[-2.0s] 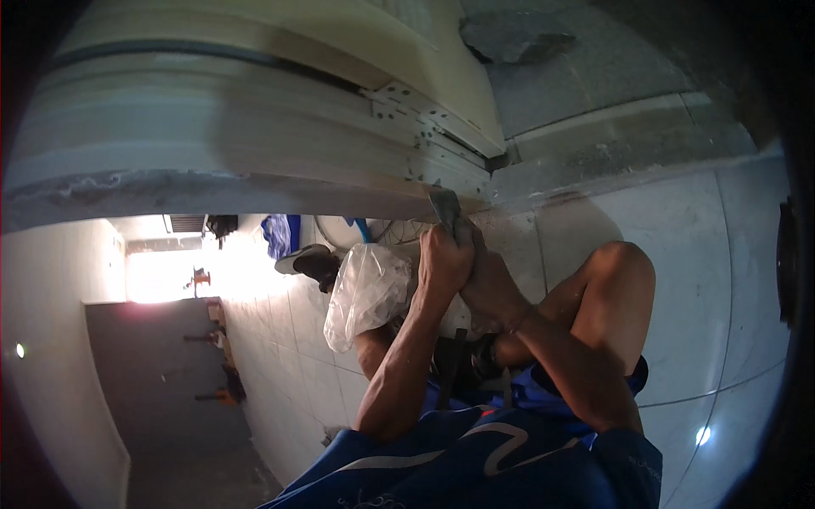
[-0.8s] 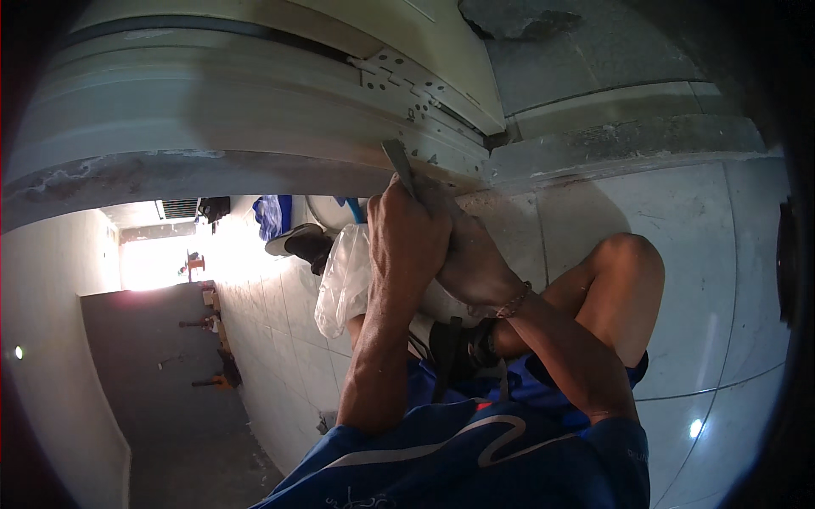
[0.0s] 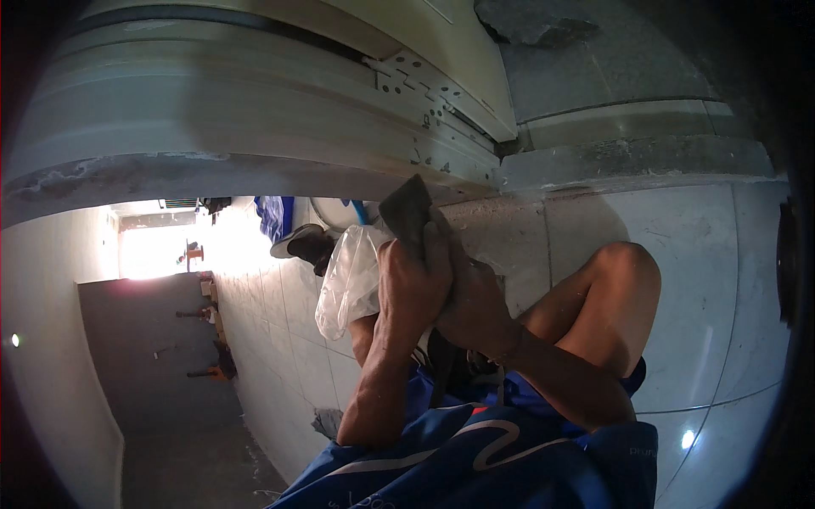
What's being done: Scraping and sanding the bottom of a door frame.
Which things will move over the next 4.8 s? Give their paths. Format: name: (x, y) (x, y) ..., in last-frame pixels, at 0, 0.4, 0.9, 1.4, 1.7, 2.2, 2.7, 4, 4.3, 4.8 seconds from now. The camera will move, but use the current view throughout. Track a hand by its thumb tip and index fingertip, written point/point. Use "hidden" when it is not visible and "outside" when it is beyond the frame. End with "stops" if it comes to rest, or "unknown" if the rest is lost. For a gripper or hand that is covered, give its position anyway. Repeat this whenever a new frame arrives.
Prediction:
metal scraper with yellow handle: (410, 219) (407, 202) (414, 194) (416, 203) (411, 194) (411, 190) (410, 185) (414, 181) (413, 181) (415, 196)
left hand: (437, 224)/(436, 240) (434, 203)/(435, 223) (441, 193)/(442, 219) (445, 204)/(449, 232) (441, 192)/(447, 216) (444, 186)/(441, 216) (436, 180)/(444, 207) (442, 181)/(441, 207) (442, 183)/(435, 204) (439, 194)/(437, 221)
right hand: (419, 287)/(441, 215) (430, 271)/(442, 191) (442, 257)/(440, 186) (451, 269)/(447, 188) (455, 266)/(444, 184) (458, 255)/(443, 180) (463, 240)/(440, 173) (465, 238)/(442, 169) (463, 250)/(445, 179) (458, 262)/(447, 186)

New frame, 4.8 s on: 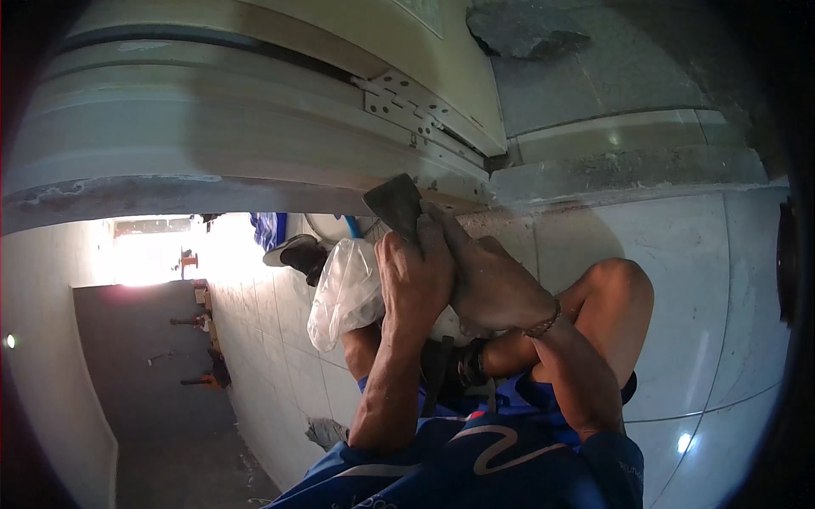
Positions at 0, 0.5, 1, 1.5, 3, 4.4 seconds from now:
metal scraper with yellow handle: (402, 215) (398, 206) (397, 215) (499, 217) (488, 226) (394, 244)
left hand: (426, 214)/(424, 240) (432, 212)/(426, 237) (429, 221)/(408, 228) (409, 268)/(400, 234) (405, 234)/(434, 221) (399, 256)/(407, 239)
right hand: (444, 280)/(434, 205) (444, 281)/(434, 201) (446, 275)/(434, 194) (472, 240)/(464, 220) (459, 249)/(443, 212) (415, 252)/(397, 213)

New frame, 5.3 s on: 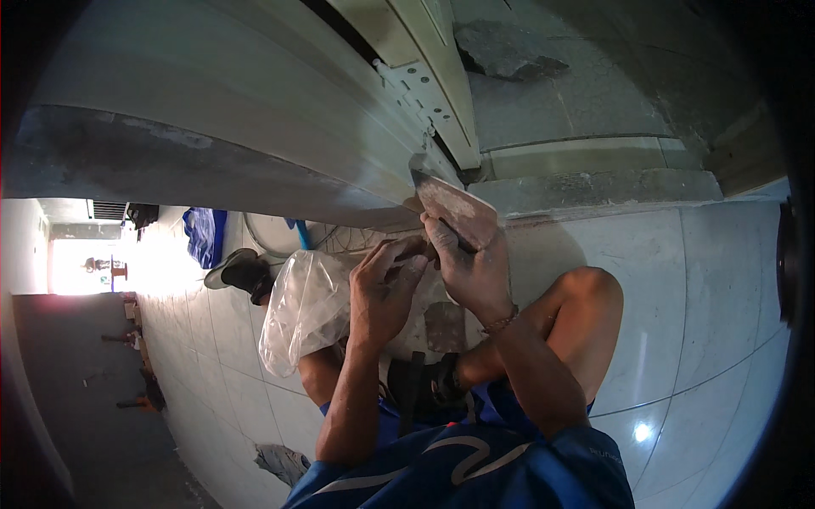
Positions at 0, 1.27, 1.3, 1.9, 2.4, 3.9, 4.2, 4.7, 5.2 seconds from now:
metal scraper with yellow handle: (456, 221) (437, 238) (439, 238) (468, 234) (427, 240) (422, 240) (459, 209) (435, 212) (399, 204)
left hand: (421, 262)/(416, 239) (379, 272)/(384, 253) (383, 268)/(386, 252) (404, 284)/(400, 267) (374, 247)/(359, 190) (362, 187)/(376, 155) (356, 194)/(385, 151) (376, 166)/(394, 122) (326, 133)/(381, 71)
right hand: (430, 222)/(432, 198) (394, 225)/(381, 240) (398, 226)/(386, 241) (435, 225)/(428, 226) (440, 251)/(424, 195) (426, 245)/(411, 181) (439, 225)/(430, 190) (429, 215)/(429, 164) (395, 201)/(419, 151)

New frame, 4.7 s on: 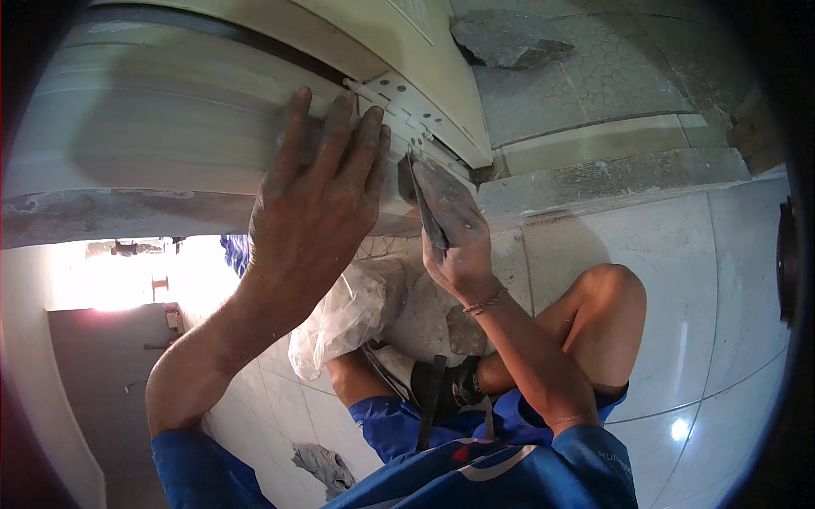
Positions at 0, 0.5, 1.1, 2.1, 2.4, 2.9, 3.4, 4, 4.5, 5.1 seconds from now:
metal scraper with yellow handle: (430, 219) (389, 215) (420, 214) (429, 190) (436, 195) (441, 194) (453, 191) (445, 175) (448, 169) (441, 181)
left hand: (357, 183)/(369, 137) (303, 160)/(343, 92) (347, 162)/(357, 136) (343, 175)/(366, 126) (341, 174)/(365, 124) (368, 178)/(375, 152) (345, 169)/(358, 119) (338, 163)/(361, 116) stops
right hand: (427, 221)/(417, 172) (387, 213)/(402, 161) (423, 228)/(420, 163) (426, 194)/(406, 147) (430, 193)/(414, 150) (431, 202)/(416, 153) (435, 198)/(418, 151) (430, 188)/(418, 150) (441, 187)/(428, 163) (433, 196)/(415, 147)

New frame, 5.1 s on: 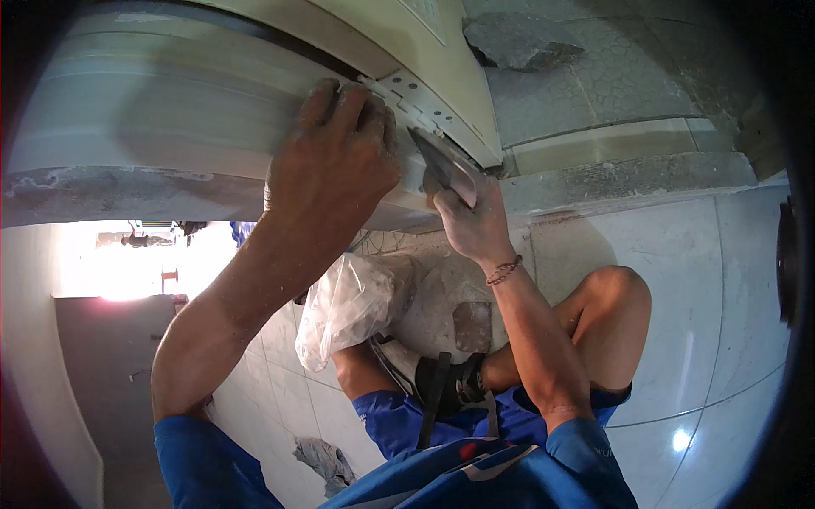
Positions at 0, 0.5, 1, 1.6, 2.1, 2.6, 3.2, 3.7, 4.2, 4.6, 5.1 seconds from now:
metal scraper with yellow handle: (453, 178) (454, 182) (447, 175) (450, 163) (471, 186) (511, 179) (456, 172) (472, 174) (491, 154) (480, 151) (470, 176)
left hand: (355, 157)/(377, 113) (357, 158)/(377, 114) (357, 158)/(376, 115) (357, 159)/(376, 116) (357, 158)/(378, 113) (358, 159)/(368, 144) (356, 157)/(374, 113) (364, 164)/(370, 152) (359, 153)/(378, 113) (358, 158)/(378, 120) (363, 154)/(370, 138)
right hand: (445, 193)/(429, 145) (440, 196)/(427, 152) (437, 186)/(424, 137) (429, 181)/(419, 140) (450, 204)/(448, 201) (480, 181)/(476, 179) (441, 177)/(443, 177) (454, 179)/(461, 174) (467, 155)/(471, 161) (467, 162)/(477, 169) (444, 181)/(446, 172)

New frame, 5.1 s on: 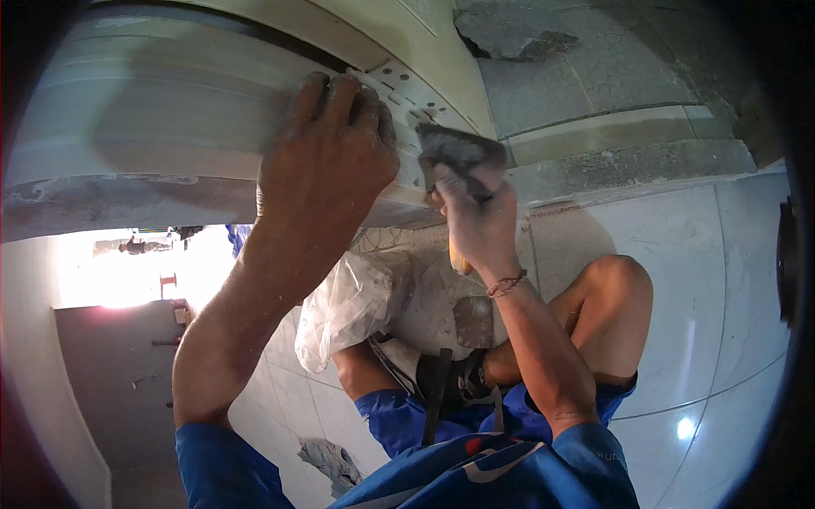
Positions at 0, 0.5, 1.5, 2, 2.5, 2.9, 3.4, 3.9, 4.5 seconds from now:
metal scraper with yellow handle: (465, 168) (458, 158) (472, 169) (454, 162) (432, 145) (474, 162) (475, 154) (469, 144) (462, 143)
left hand: (354, 150)/(360, 132) (350, 156)/(359, 144) (384, 175)/(397, 135) (413, 238)/(417, 208) (312, 200)/(239, 141) (352, 206)/(288, 146) (462, 199)/(461, 181) (450, 167)/(463, 155) (440, 163)/(459, 146)
right hand: (438, 174)/(440, 165) (439, 168)/(443, 159) (448, 183)/(458, 161) (440, 167)/(463, 106) (423, 148)/(455, 93) (451, 163)/(485, 154) (454, 157)/(494, 152) (456, 152)/(488, 140) (451, 149)/(483, 139)

